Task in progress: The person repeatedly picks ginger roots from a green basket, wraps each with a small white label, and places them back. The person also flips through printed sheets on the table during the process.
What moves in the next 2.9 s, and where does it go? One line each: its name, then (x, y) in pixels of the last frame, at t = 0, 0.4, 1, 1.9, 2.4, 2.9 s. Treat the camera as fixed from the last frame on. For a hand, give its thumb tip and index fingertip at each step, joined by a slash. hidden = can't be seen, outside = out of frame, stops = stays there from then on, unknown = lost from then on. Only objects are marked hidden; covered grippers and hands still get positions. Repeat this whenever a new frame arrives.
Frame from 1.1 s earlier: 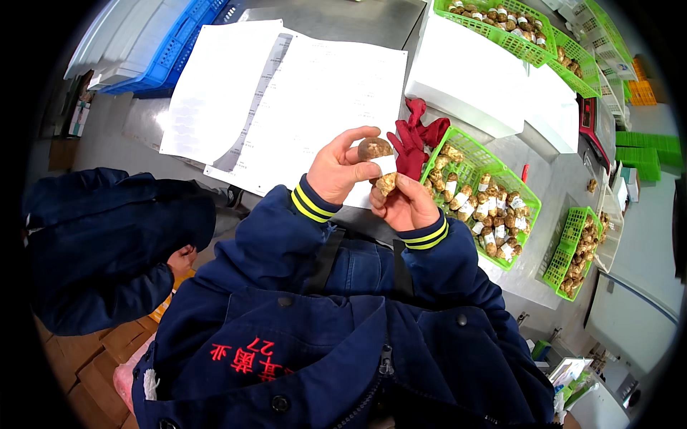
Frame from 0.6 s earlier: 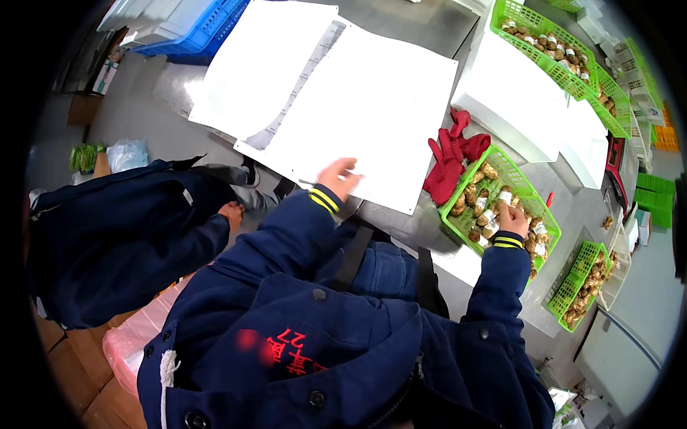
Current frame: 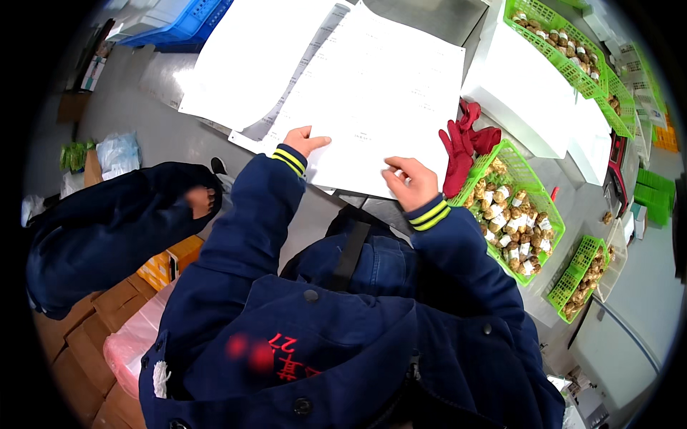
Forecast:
white printed label strip: hidden (358, 152) (356, 149) (384, 154) (457, 169) (546, 224)
left hand: (330, 139)/(329, 135) (343, 147)/(346, 142) (347, 151)/(351, 146) (381, 147)/(384, 150) (418, 164)/(415, 163) (494, 179)/(502, 169)
right hand: (386, 173)/(389, 161) (358, 150)/(360, 138) (362, 148)/(363, 143) (390, 167)/(389, 159) (477, 185)/(480, 178) (546, 259)/(545, 256)

